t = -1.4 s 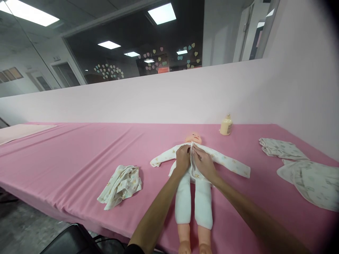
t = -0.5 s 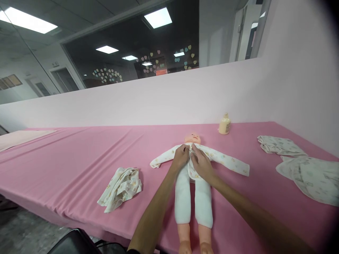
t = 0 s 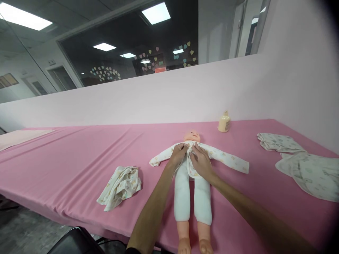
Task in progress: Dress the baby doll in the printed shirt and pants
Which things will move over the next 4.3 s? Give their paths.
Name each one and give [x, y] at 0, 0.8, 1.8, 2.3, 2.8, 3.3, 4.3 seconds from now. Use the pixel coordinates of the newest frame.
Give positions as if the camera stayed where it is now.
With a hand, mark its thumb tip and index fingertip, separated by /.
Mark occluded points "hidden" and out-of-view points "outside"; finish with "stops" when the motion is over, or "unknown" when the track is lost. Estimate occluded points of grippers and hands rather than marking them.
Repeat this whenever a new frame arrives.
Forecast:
left hand: [190, 145]/[189, 149] [187, 150]/[186, 152] [186, 156]/[185, 163] [189, 156]/[190, 161] [192, 159]/[193, 160] [193, 160]/[194, 161] [191, 160]/[194, 166]
right hand: [191, 153]/[191, 146] [189, 157]/[192, 153] [202, 163]/[196, 163] [203, 161]/[200, 157] [205, 163]/[204, 165] [201, 161]/[197, 164] [196, 163]/[190, 160]

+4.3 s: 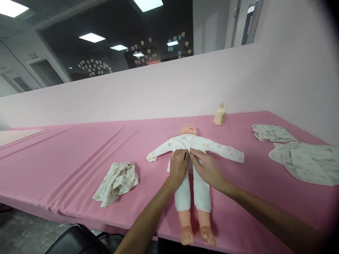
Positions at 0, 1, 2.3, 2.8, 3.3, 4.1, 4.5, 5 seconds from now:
left hand: [187, 153]/[190, 158] [188, 153]/[192, 159] [187, 152]/[191, 156] [189, 152]/[189, 154] [189, 152]/[189, 153] [190, 152]/[188, 148] [190, 154]/[190, 150] [190, 155]/[191, 155]
right hand: [193, 156]/[186, 153] [195, 161]/[186, 151] [195, 164]/[185, 151] [194, 164]/[186, 150] [195, 159]/[189, 150] [194, 152]/[190, 154] stops

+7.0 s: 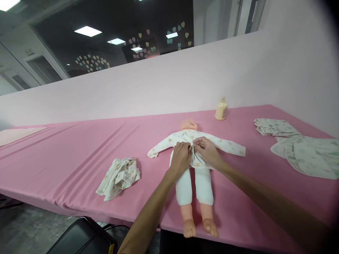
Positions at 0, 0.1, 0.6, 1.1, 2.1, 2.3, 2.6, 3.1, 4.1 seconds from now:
white printed baby shirt: [192, 145] [192, 145] [196, 145] [192, 145] [193, 147] [193, 147] [191, 148] [198, 149] [204, 142]
left hand: [190, 149]/[192, 149] [190, 149]/[192, 149] [192, 151]/[194, 150] [191, 150]/[192, 153] [191, 149]/[193, 151] [190, 148]/[192, 150] [189, 147]/[191, 151] [188, 151]/[187, 155] [176, 144]/[177, 149]
right hand: [195, 146]/[194, 143] [195, 146]/[194, 143] [196, 146]/[196, 143] [195, 145]/[196, 143] [195, 149]/[192, 149] [195, 150]/[192, 149] [195, 150]/[194, 153] [203, 143]/[201, 146] [215, 168]/[208, 167]

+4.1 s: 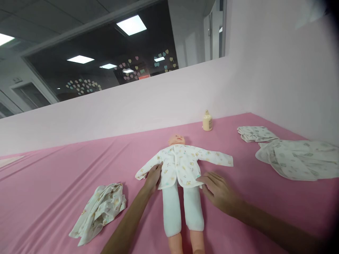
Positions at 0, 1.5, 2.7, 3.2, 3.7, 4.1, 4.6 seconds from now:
white printed baby shirt: [179, 164] [186, 197] [186, 197] [186, 197] [186, 197] [186, 197] hidden
white printed baby pants: [101, 210] hidden [140, 210] hidden [142, 233] outside hidden
right hand: [205, 185]/[198, 184] [205, 172]/[203, 173] [169, 159]/[168, 157] [159, 62]/[160, 45] [197, 121]/[200, 121] [225, 166]/[232, 155] [224, 180]/[225, 169]

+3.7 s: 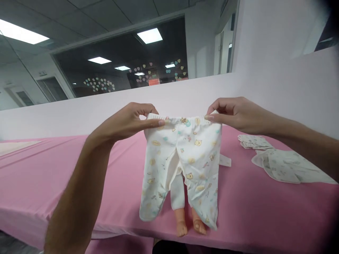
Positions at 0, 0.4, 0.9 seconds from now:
white printed baby pants: [183, 161] [191, 172] [190, 176]
right hand: [208, 119]/[209, 121] [222, 151]/[228, 147] [221, 157]/[222, 153]

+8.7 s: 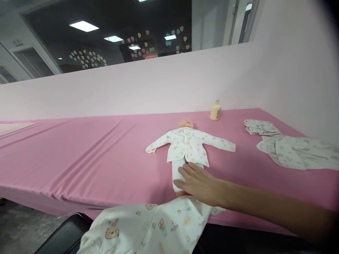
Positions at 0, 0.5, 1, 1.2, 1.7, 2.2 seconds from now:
white printed baby pants: hidden hidden [182, 219] [182, 217] [180, 215] [167, 212]
right hand: [184, 188]/[183, 189] [181, 191]/[172, 190] [174, 175]/[167, 162] [174, 171]/[168, 162] [176, 173]/[164, 171] [173, 177]/[164, 171]

